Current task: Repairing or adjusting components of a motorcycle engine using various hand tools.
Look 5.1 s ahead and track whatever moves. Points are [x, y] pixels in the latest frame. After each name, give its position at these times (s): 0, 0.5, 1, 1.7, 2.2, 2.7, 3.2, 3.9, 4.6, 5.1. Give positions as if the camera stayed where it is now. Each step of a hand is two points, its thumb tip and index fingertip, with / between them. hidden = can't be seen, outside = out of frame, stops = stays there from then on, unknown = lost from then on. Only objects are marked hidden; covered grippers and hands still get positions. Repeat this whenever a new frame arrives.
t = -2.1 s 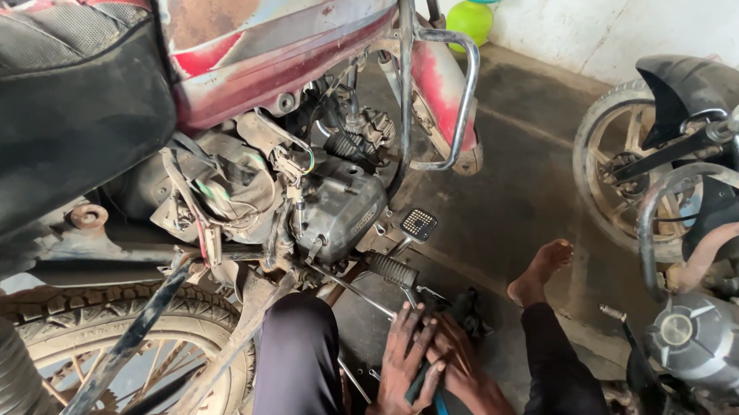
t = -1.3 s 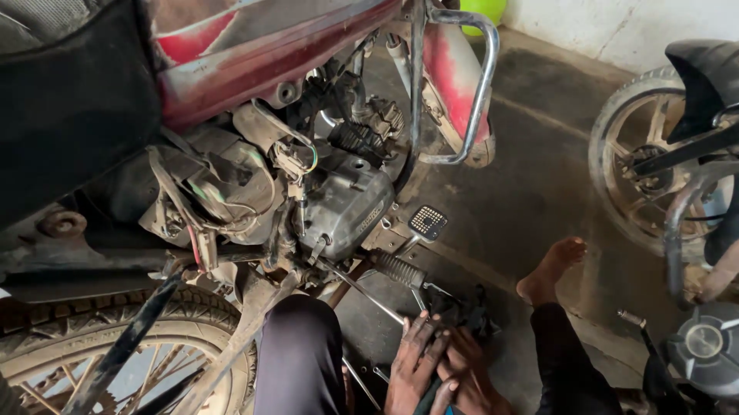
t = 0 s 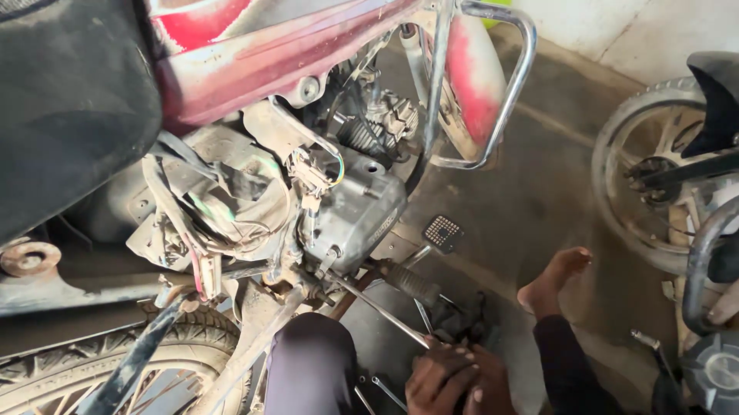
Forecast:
T-handle socket wrench with black grip: [410, 332] [412, 332] [404, 322] [439, 330] [432, 320] [429, 314] [426, 315] [428, 311] [430, 310] [428, 304]
left hand: [481, 384]/[474, 367] [491, 384]/[482, 361] [486, 389]/[445, 325] [365, 278]/[353, 265] [359, 267]/[357, 256] [363, 273]/[355, 260] [361, 268]/[356, 257] [366, 268]/[356, 257] [373, 272]/[353, 258] [380, 279]/[375, 265]

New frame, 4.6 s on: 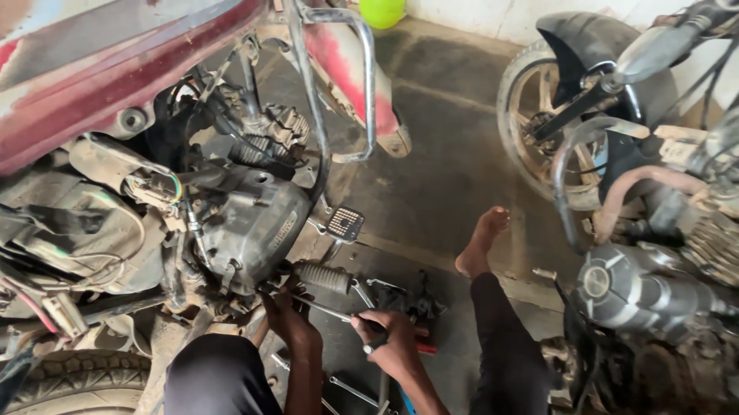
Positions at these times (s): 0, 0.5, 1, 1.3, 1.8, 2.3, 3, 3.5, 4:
T-handle socket wrench with black grip: [341, 316] [335, 311] [394, 276] [374, 280] [366, 273] [375, 278] [376, 270] [372, 274] [369, 266]
left hand: [283, 290]/[264, 280] [288, 296]/[283, 283] [353, 286]/[356, 273] [367, 294]/[366, 281] [368, 291]/[364, 277] [370, 291]/[364, 275] [350, 289]/[356, 295] [352, 270]/[326, 255] [349, 268]/[325, 255]
right hand: [350, 317]/[352, 317] [349, 316]/[354, 319] [415, 285]/[415, 280] [398, 285]/[399, 276] [392, 283]/[391, 275] [387, 287]/[385, 275] [399, 293]/[386, 264] [382, 285]/[378, 271] [381, 275]/[380, 267]

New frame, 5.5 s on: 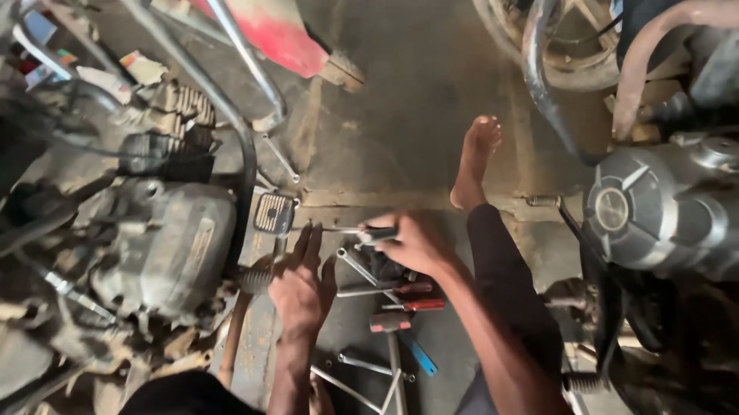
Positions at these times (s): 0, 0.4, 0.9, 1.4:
T-handle socket wrench with black grip: [338, 231] [335, 221] [331, 218] [332, 214]
left hand: [329, 257]/[315, 223] [340, 255]/[312, 213] [341, 243]/[315, 212] [321, 231]/[320, 229]
right hand: [375, 242]/[365, 228] [354, 232]/[350, 222] [352, 228]/[344, 214] [349, 220]/[353, 215]

